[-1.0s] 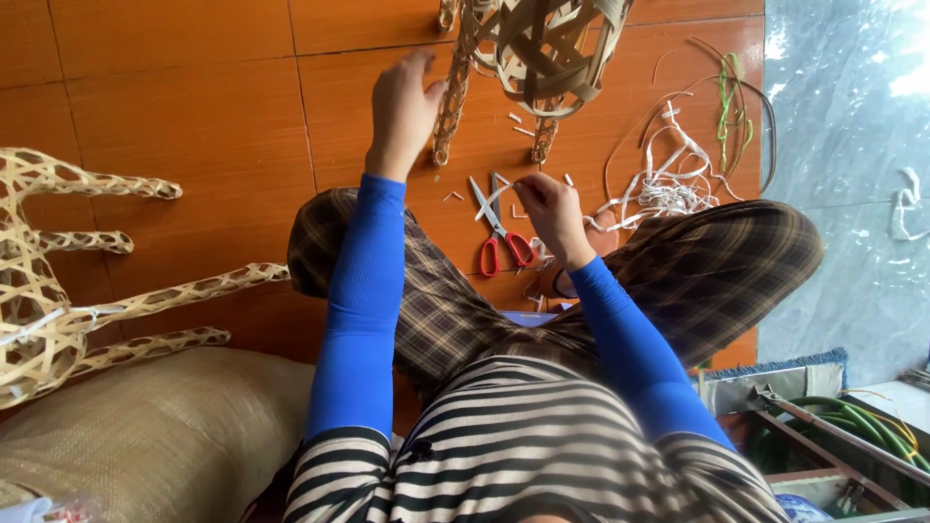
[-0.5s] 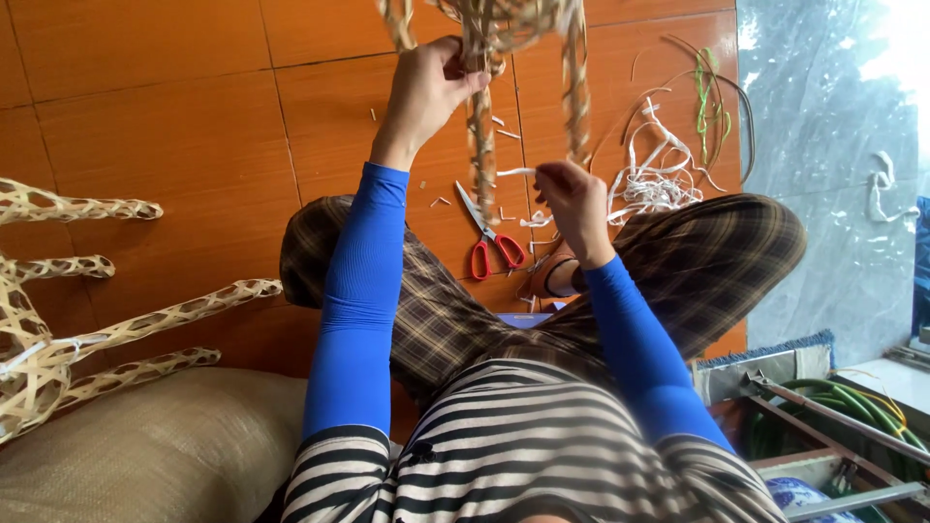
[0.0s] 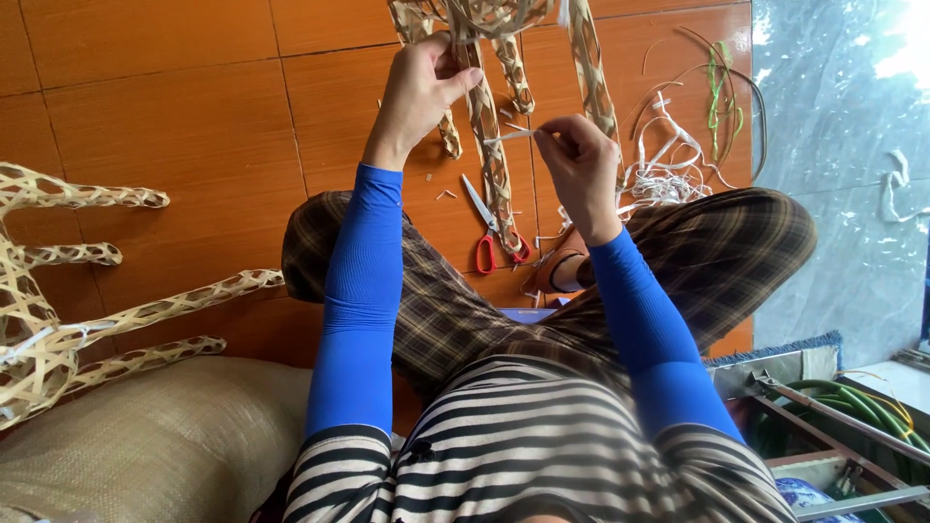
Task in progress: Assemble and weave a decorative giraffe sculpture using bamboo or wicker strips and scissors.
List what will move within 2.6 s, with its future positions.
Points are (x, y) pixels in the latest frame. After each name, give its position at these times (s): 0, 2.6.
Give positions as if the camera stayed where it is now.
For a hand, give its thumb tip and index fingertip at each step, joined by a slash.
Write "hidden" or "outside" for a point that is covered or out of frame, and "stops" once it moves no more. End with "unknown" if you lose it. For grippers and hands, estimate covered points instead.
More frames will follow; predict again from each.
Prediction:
woven bamboo giraffe sculpture: (498, 41) (487, 87)
left hand: (479, 71)/(472, 65) (498, 68)/(498, 58)
right hand: (541, 134)/(546, 134) (505, 31)/(507, 26)

